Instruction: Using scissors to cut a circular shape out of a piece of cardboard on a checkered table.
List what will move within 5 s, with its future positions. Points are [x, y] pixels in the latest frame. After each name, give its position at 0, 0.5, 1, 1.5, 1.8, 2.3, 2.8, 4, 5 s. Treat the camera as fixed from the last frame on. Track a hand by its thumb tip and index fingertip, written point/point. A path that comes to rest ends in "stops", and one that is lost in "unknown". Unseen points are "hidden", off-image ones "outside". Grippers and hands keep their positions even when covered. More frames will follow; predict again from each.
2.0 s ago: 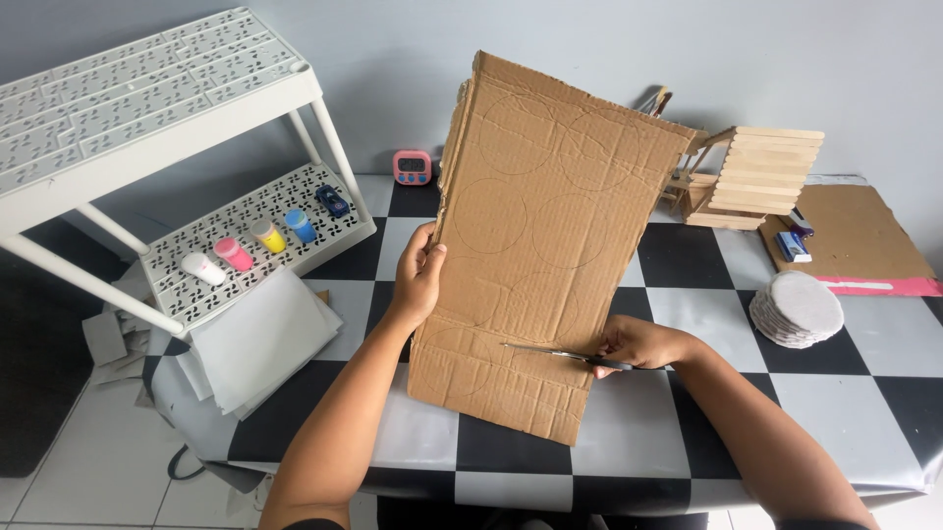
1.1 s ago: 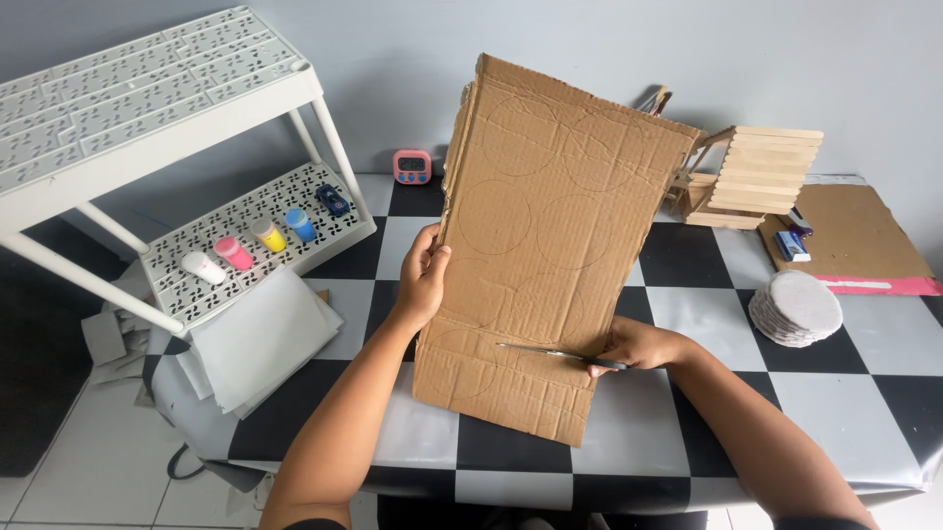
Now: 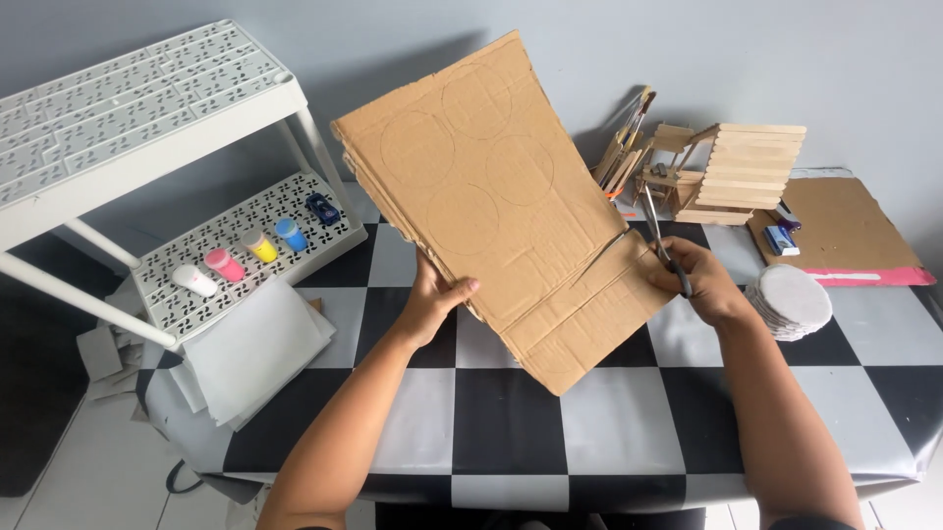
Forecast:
large brown cardboard sheet: [501, 211] [506, 308] [483, 349] [483, 347] [474, 325] stops
black-handled scissors: [662, 249] [669, 249] [624, 259] [617, 255] [610, 246] [596, 242] stops
left hand: [482, 283]/[436, 223] [355, 232]/[395, 220] [381, 310]/[381, 245] [517, 258]/[517, 271] [549, 245]/[543, 248] [526, 229]/[530, 245] [537, 236]/[534, 240] [541, 241]/[539, 239] [539, 237]/[540, 232]
right hand: [647, 279]/[648, 251] [655, 276]/[659, 246] [617, 292]/[615, 262] [605, 285]/[607, 257] [596, 269]/[602, 241] [586, 268]/[591, 241] stops

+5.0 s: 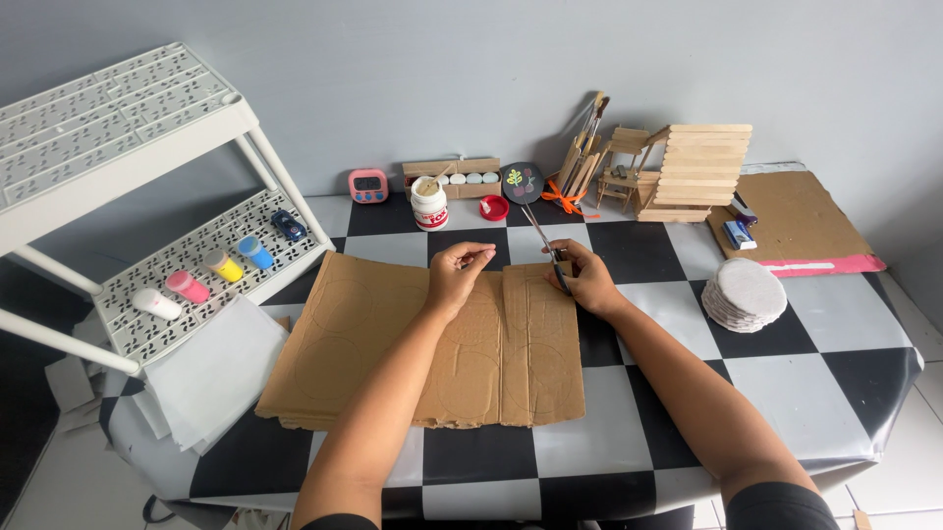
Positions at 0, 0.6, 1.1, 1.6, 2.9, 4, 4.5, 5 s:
black-handled scissors: [551, 253] [551, 252] [551, 252] [552, 253] [645, 344] [649, 337] [615, 343] [613, 345]
left hand: [494, 251]/[495, 246] [491, 250]/[496, 246] [483, 245]/[488, 253] [499, 268]/[490, 239] [518, 285]/[516, 267] stops
right hand: [544, 275]/[546, 250] [544, 277]/[545, 250] [543, 276]/[544, 251] [543, 276]/[545, 251] [663, 380]/[651, 343] [657, 353]/[634, 352] [622, 358]/[613, 363] [626, 362]/[622, 364]

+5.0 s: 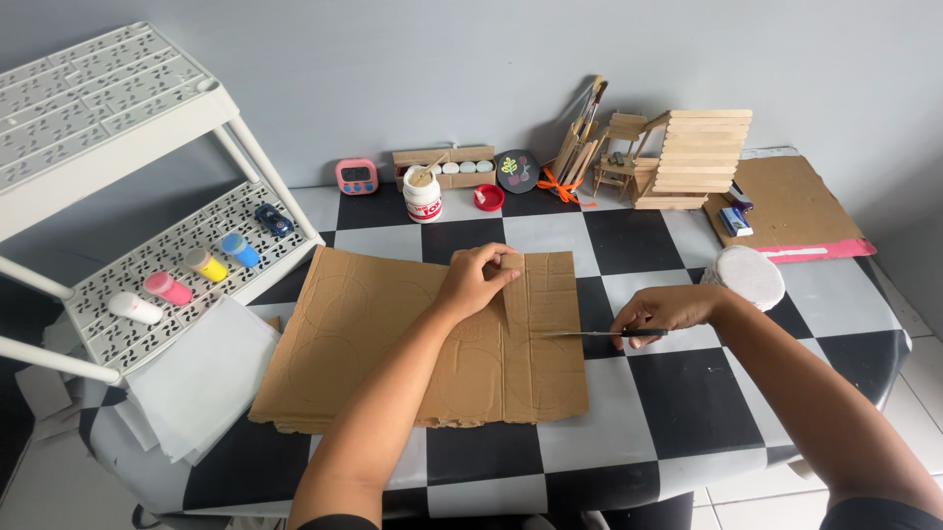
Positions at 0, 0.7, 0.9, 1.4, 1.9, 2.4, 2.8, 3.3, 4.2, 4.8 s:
large brown cardboard sheet: [429, 342] [431, 341] [432, 340] [433, 339] [435, 341] [433, 340] [437, 332] [442, 328] [442, 328] [410, 334]
black-handled scissors: [609, 333] [601, 330] [602, 327] [603, 324] [607, 328] [605, 333] [602, 332] [607, 328] [595, 330] [600, 274]
small brown cardboard piece: hidden hidden hidden hidden hidden hidden hidden hidden [559, 284] [500, 219]
left hand: [515, 273]/[514, 254] [513, 271]/[510, 255] [514, 268]/[510, 252] [518, 269]/[514, 251] [522, 284]/[517, 257] [525, 283]/[520, 255] [534, 274]/[529, 247] [541, 268]/[539, 240] [537, 270]/[534, 242] [493, 243]/[470, 225]
right hand: [622, 349]/[617, 351] [611, 345]/[613, 350] [611, 343]/[616, 350] [611, 337]/[621, 348] [623, 348]/[623, 348] [618, 350]/[618, 354] [614, 350]/[615, 352] [620, 350]/[611, 345] [604, 352]/[599, 350] [597, 302]/[597, 294]

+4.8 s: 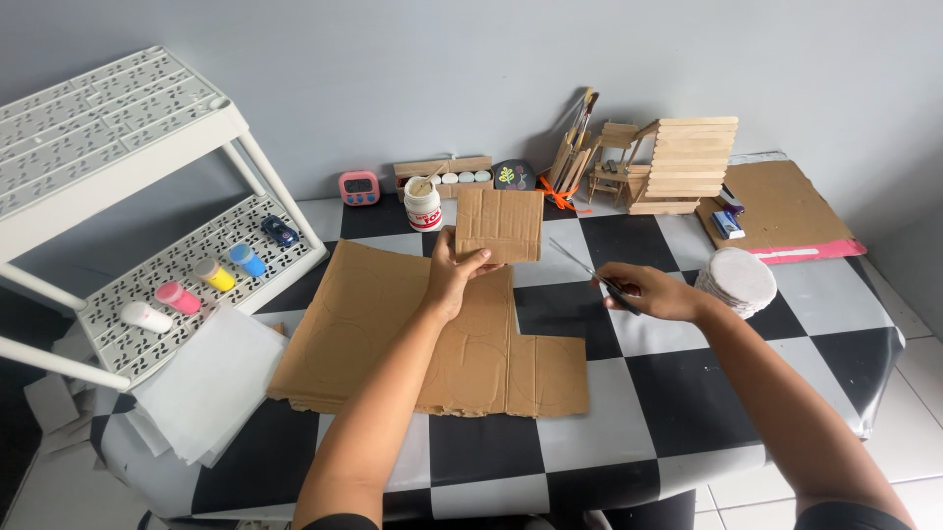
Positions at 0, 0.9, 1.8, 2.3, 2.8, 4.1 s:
black-handled scissors: [597, 277] [558, 254] [529, 280] [525, 286] stops
small brown cardboard piece: [498, 225] [509, 264] [463, 252] [472, 258] [473, 261] [479, 262]
left hand: [492, 248]/[470, 231] [509, 301]/[488, 265] [455, 272]/[413, 254] [464, 277]/[422, 252] [464, 283]/[426, 248] [463, 284]/[434, 252]
right hand: [594, 303]/[594, 296] [527, 279]/[532, 253] [517, 301]/[514, 297] [513, 309]/[508, 301] [515, 316]/[516, 320] [516, 309]/[515, 317]

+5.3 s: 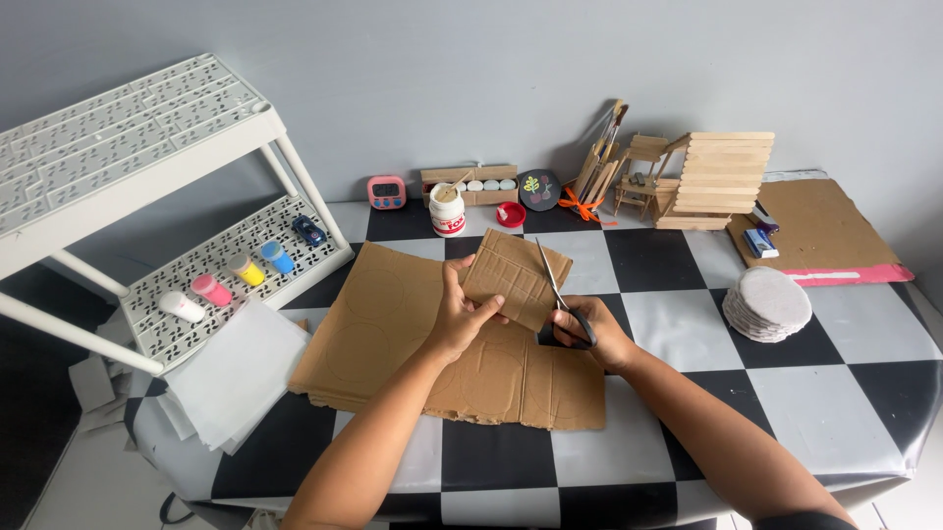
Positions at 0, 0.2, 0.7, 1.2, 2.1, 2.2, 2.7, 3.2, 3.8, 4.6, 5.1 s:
small brown cardboard piece: [514, 278] [515, 279] [521, 283] [518, 281] [522, 290] [522, 289] [524, 293] [523, 297] [517, 303] [511, 309] [508, 313]
left hand: [498, 298]/[473, 259] [498, 297]/[471, 259] [503, 301]/[480, 261] [500, 301]/[477, 259] [504, 308]/[485, 266] [505, 308]/[486, 265] [505, 312]/[489, 266] [506, 315]/[491, 270] [500, 321]/[489, 272] [492, 326]/[487, 277] [490, 332]/[489, 282]

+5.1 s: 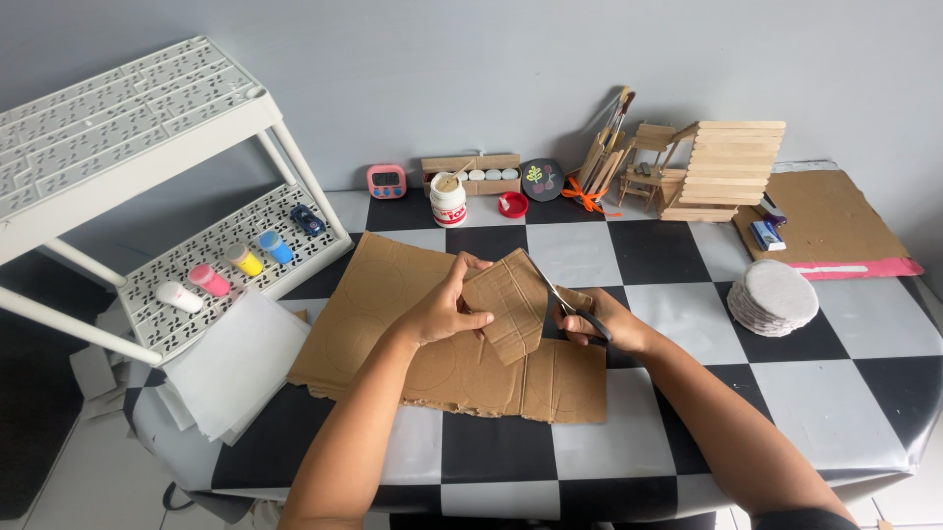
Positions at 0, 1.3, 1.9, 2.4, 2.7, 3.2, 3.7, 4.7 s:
small brown cardboard piece: [508, 305] [510, 314] [509, 319] [519, 283] [515, 285] [517, 287] [515, 289] [508, 292]
left hand: [490, 324]/[489, 272] [489, 331]/[490, 280] [488, 333]/[490, 283] [499, 284]/[482, 250] [532, 306]/[513, 274] [525, 309]/[509, 271] [519, 313]/[505, 266] [510, 321]/[499, 266]

